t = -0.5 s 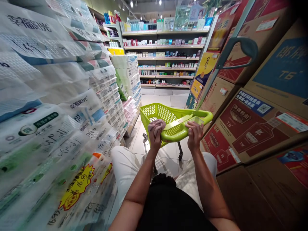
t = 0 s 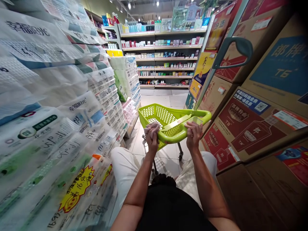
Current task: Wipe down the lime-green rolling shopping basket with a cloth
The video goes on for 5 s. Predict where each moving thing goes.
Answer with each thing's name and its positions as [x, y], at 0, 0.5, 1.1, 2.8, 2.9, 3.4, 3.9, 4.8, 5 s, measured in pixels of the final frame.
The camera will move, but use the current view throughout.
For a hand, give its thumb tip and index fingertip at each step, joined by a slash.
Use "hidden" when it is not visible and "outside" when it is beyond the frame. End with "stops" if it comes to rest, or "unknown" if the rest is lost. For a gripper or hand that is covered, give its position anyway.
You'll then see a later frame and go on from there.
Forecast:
pinkish-purple cloth: [153, 127] [152, 129] [159, 132] hidden [156, 135] [154, 134] [156, 137] [159, 141] [160, 141]
right hand: [189, 130]/[184, 128] [188, 130]/[184, 128] [188, 130]/[183, 127] [188, 127]/[184, 126] [189, 127]/[185, 125] [168, 129]/[168, 134] [174, 130]/[173, 135] [188, 130]/[187, 137] [191, 129]/[190, 135]

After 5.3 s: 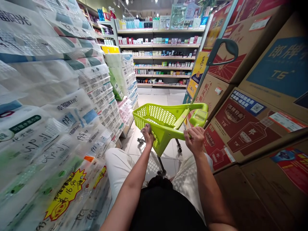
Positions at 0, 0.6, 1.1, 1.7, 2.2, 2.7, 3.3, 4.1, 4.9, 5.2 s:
pinkish-purple cloth: [147, 129] [152, 130] [152, 129] [171, 129] [165, 129] [150, 127] [134, 126] [129, 131] [136, 129] [148, 130]
left hand: [151, 130]/[148, 126] [155, 135]/[153, 129] [155, 134]/[155, 127] [168, 135]/[172, 127] [161, 134]/[166, 125] [152, 135]/[156, 127] [138, 133]/[139, 125] [132, 133]/[129, 128] [141, 133]/[140, 127] [149, 133]/[148, 127]
right hand: [184, 131]/[186, 137] [189, 132]/[188, 136] [190, 132]/[189, 137] [194, 130]/[192, 131] [186, 129]/[183, 127] [181, 130]/[178, 127] [174, 130]/[172, 128] [171, 130]/[169, 129] [176, 129]/[173, 127] [181, 127]/[178, 126]

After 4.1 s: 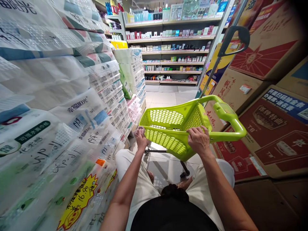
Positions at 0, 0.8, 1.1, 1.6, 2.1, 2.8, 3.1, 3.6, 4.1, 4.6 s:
lime-green shopping cart: [174, 127] [178, 125] [178, 124] [180, 123] [180, 123] [179, 124] [179, 125] [178, 125] [177, 125] [174, 127]
pinkish-purple cloth: [140, 132] [147, 130] [160, 132] [183, 134] [187, 135] [185, 142] [195, 140] [179, 142] [178, 147] [167, 142]
left hand: [143, 134]/[140, 128] [153, 135]/[152, 127] [162, 135]/[161, 128] [184, 139]/[186, 131] [189, 142]/[192, 132] [188, 148]/[188, 140] [193, 149]/[198, 143] [183, 147]/[187, 141] [178, 149]/[180, 145] [168, 141]/[167, 139]
right hand: [190, 134]/[186, 132] [195, 132]/[192, 130] [202, 132]/[198, 129] [212, 133]/[207, 128] [216, 133]/[210, 128] [212, 135]/[207, 131] [212, 135]/[207, 131] [213, 135]/[208, 132] [214, 133]/[209, 131] [214, 132]/[209, 132]

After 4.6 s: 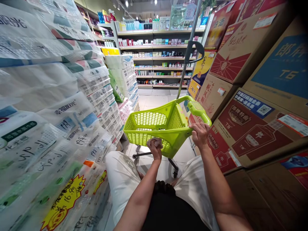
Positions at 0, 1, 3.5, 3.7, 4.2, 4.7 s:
lime-green shopping cart: [160, 127] [160, 128] [166, 129] stops
pinkish-purple cloth: [155, 142] hidden [136, 147] [131, 140] [136, 142] [140, 138]
right hand: [193, 130]/[189, 130] [192, 132]/[188, 130] [175, 134]/[177, 135] stops

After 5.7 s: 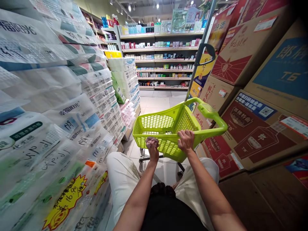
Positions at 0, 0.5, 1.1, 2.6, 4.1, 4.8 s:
lime-green shopping cart: [168, 130] [168, 130] [168, 130] [172, 129] [173, 124] [171, 125]
pinkish-purple cloth: [152, 142] [140, 140] [154, 147] [145, 139] [137, 145] [143, 146]
left hand: [155, 144]/[155, 142] [142, 140]/[139, 138] [157, 145]/[156, 144] [148, 141]/[147, 137] [137, 144]/[135, 143] [146, 148]/[146, 143]
right hand: [178, 139]/[177, 136] [178, 139]/[177, 136] [178, 139]/[177, 136] [184, 138]/[182, 135] [169, 138]/[167, 136] [173, 139]/[171, 139]

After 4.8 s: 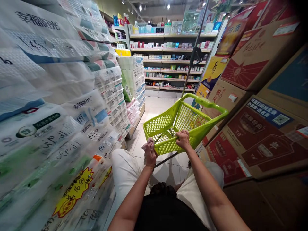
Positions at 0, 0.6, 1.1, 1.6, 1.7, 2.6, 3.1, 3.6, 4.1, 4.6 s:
pinkish-purple cloth: [149, 144] [148, 138] [145, 132] [143, 129] [143, 133] [142, 134] [145, 140] [155, 152] [154, 153] [152, 157]
left hand: [151, 146]/[152, 142] [148, 145]/[153, 139] [145, 138]/[150, 135] [144, 133]/[147, 128] [146, 136]/[148, 131] [146, 134]/[145, 131] [148, 139]/[146, 137] [158, 157]/[158, 151] [157, 158]/[157, 153] [156, 156]/[155, 152]
right hand: [179, 139]/[177, 139] [181, 140]/[179, 140] [175, 145]/[171, 145] [175, 145]/[171, 145] [175, 145]/[172, 145] [172, 144]/[170, 144] stops

